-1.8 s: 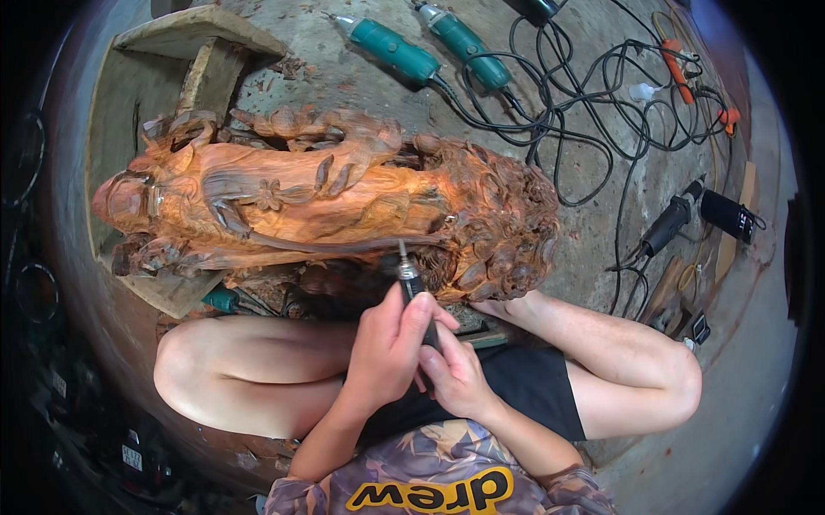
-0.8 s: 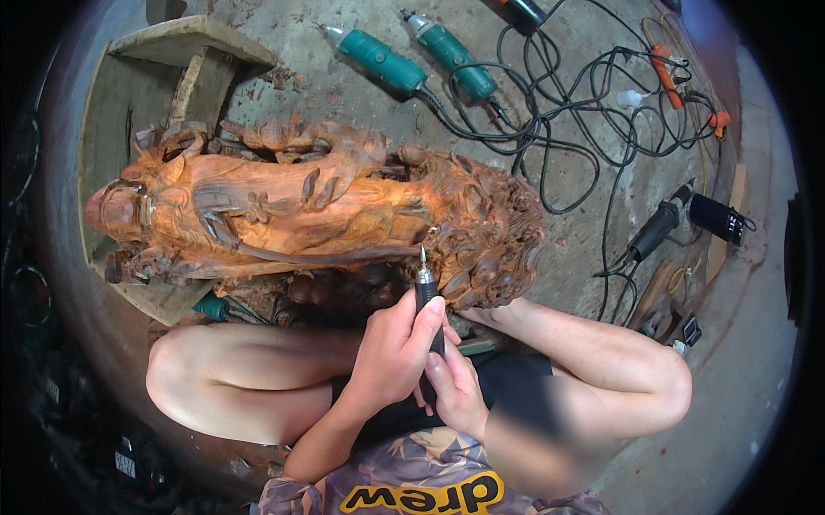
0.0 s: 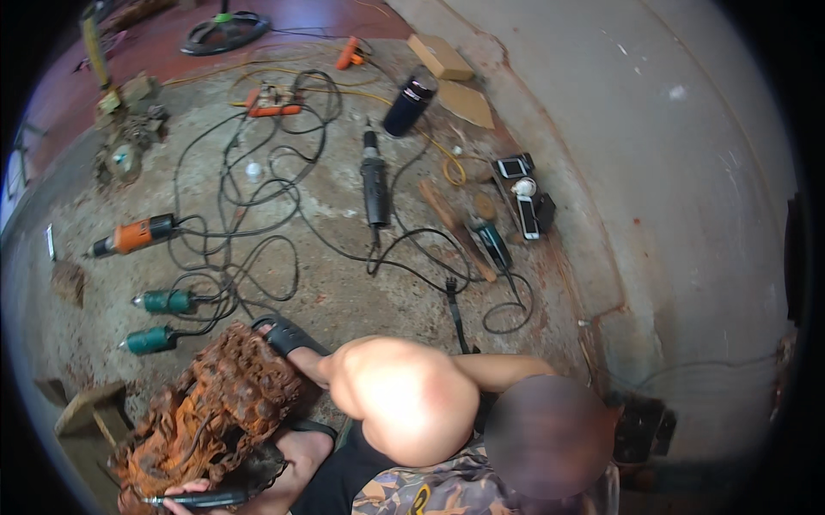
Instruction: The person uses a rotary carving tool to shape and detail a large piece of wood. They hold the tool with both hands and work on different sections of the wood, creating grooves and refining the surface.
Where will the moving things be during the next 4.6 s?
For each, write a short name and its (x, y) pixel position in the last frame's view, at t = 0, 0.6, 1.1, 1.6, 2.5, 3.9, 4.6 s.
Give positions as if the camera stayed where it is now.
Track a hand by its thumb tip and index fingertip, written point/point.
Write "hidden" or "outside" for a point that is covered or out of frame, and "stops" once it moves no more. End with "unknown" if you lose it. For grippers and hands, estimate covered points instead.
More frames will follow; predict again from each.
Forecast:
black rotary carving tool: (204, 498) (206, 503) (259, 458) (258, 454) (270, 486) (296, 487) (250, 494)
large carved wooden statue: (206, 418) (206, 418) (206, 418) (189, 431) (201, 436) stops
left hand: (165, 491)/(176, 477) outside/(191, 503) (240, 473)/(233, 480) (240, 463)/(225, 469) (254, 485)/(236, 488) (279, 491)/(262, 496) (233, 494)/(232, 479)
right hand: (319, 298)/(313, 289) (326, 345)/(324, 344) (216, 317)/(213, 319) (218, 330)/(216, 328) (247, 348)/(247, 350) (266, 307)/(217, 313) outside/(253, 490)

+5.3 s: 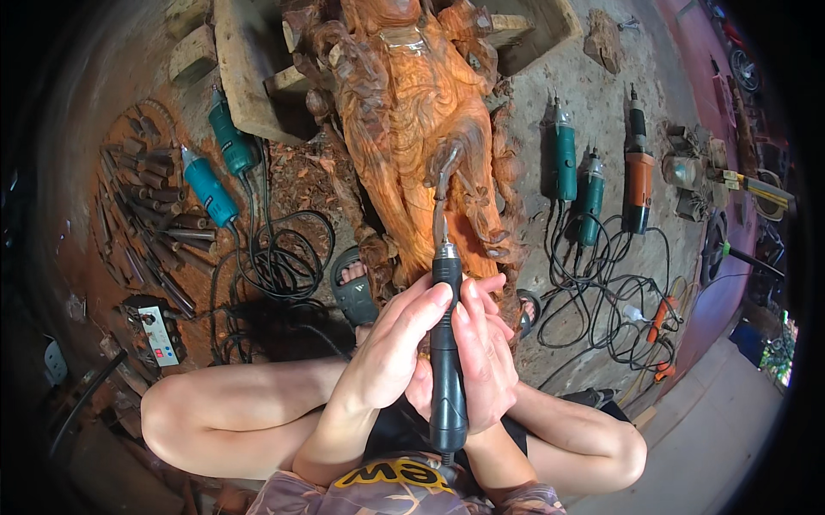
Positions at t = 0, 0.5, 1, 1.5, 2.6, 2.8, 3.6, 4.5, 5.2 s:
black rotary carving tool: (446, 354) (431, 345) (431, 347) (418, 342) (412, 342) (413, 344) (417, 349) (419, 355) (424, 359)
left hand: (434, 281)/(486, 277) (398, 273)/(472, 288) (397, 277)/(468, 276) (389, 280)/(466, 295) (384, 272)/(465, 290) (389, 263)/(466, 300) (387, 270)/(463, 304) (388, 271)/(469, 305) (390, 283)/(464, 316)
right hand: (420, 353)/(467, 301) (405, 337)/(441, 290) (402, 333)/(442, 287) (404, 315)/(435, 284) (407, 307)/(429, 275) (413, 301)/(434, 278) (414, 307)/(436, 284) (420, 318)/(435, 296) (424, 334)/(441, 300)

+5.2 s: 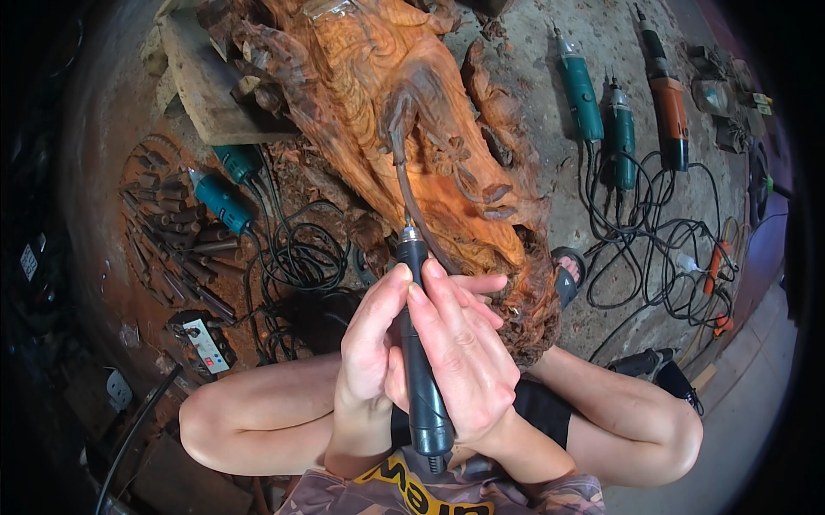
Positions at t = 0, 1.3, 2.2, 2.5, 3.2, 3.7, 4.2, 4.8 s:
black rotary carving tool: (421, 350) (472, 363) (451, 359) (450, 359) (455, 366) (463, 368) (465, 369) (502, 375)
left hand: (382, 266)/(470, 294) (429, 297)/(479, 295) (408, 283)/(473, 303) (405, 286)/(473, 305) (413, 296)/(475, 311) (425, 298)/(471, 310) (429, 299)/(473, 308) (468, 328)/(512, 314)
right hand: (418, 322)/(423, 282) (446, 364)/(456, 314) (435, 346)/(440, 299) (434, 349)/(441, 304) (434, 359)/(444, 316) (443, 361)/(453, 317) (447, 363)/(456, 318) (480, 394)/(491, 334)

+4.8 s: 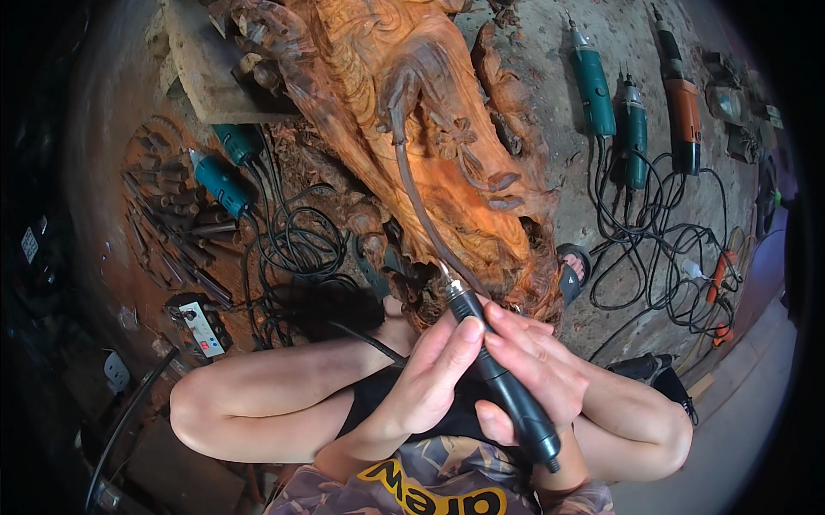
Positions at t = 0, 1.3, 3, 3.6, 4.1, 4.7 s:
black rotary carving tool: (500, 376) (561, 263) (513, 289) (503, 290) (510, 294) (506, 306)
left hand: (467, 324)/(514, 311) (483, 234)/(545, 229) (462, 220)/(530, 210) unknown
right hand: (475, 395)/(490, 332) (586, 280)/(529, 227) (488, 321)/(497, 223) (487, 319)/(493, 225) (488, 325)/(490, 232) (477, 326)/(486, 232)

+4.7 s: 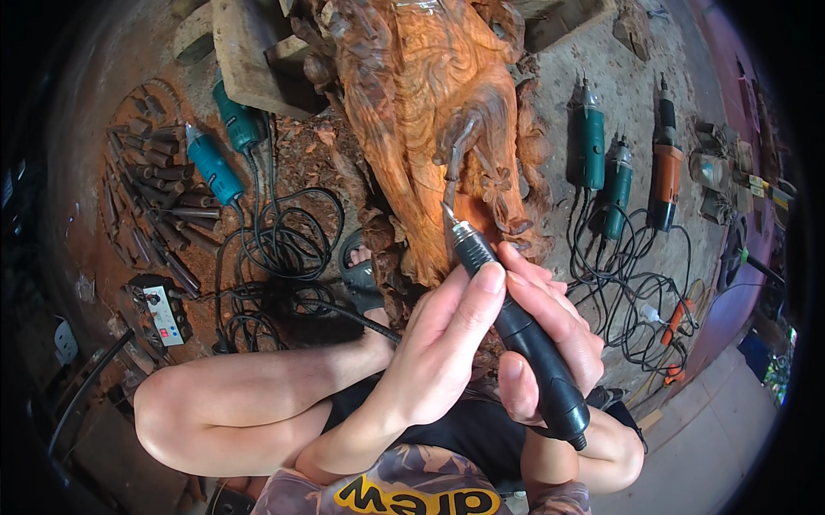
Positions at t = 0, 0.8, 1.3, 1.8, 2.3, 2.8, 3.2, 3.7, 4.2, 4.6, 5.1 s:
black rotary carving tool: (522, 332) (540, 332) (546, 303) (556, 291) (513, 391) (536, 350) (557, 347) (570, 322) (568, 313) (470, 393) (475, 384)
left hand: (480, 261)/(534, 269) (497, 290)/(539, 279) (510, 260)/(545, 255) (519, 249)/(549, 250) (480, 342)/(531, 338) (493, 296)/(540, 295) (506, 309)/(550, 298) (513, 301)/(547, 291) (508, 288)/(548, 274) (447, 339)/(501, 342) (446, 324)/(501, 332)
right hand: (500, 348)/(515, 270) (529, 359)/(520, 289) (559, 337)/(535, 253) (572, 329)/(546, 242) (490, 398)/(502, 352) (515, 368)/(521, 304) (549, 364)/(532, 309) (577, 342)/(543, 287) (568, 338)/(541, 268) (448, 389)/(468, 357) (451, 374)/(472, 338)

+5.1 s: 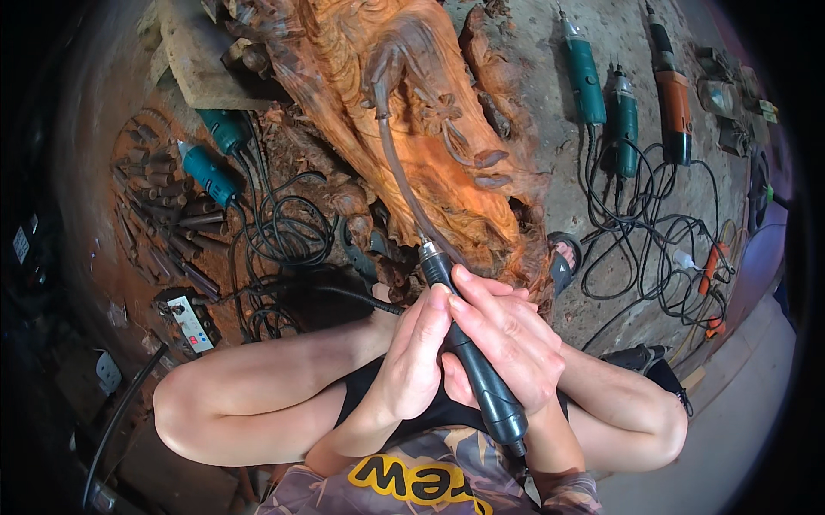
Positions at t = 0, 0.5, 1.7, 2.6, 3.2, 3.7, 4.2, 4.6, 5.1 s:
black rotary carving tool: (470, 350) (473, 352) (563, 344) (564, 286) (572, 299) (573, 305) (580, 333) (562, 322) (575, 339)
left hand: (426, 283)/(501, 288) (429, 291)/(500, 291) (530, 305)/(575, 286) (484, 253)/(545, 201) (502, 271)/(558, 222) (499, 270)/(559, 227) (508, 300)/(571, 262) (477, 274)/(558, 225) (488, 297)/(569, 276)
right hand: (445, 341)/(455, 295) (445, 347)/(456, 301) (560, 398)/(549, 307) (535, 318)/(508, 242) (539, 330)/(519, 261) (533, 349)/(518, 265) (542, 359)/(532, 299) (521, 357)/(510, 267) (526, 366)/(519, 298)

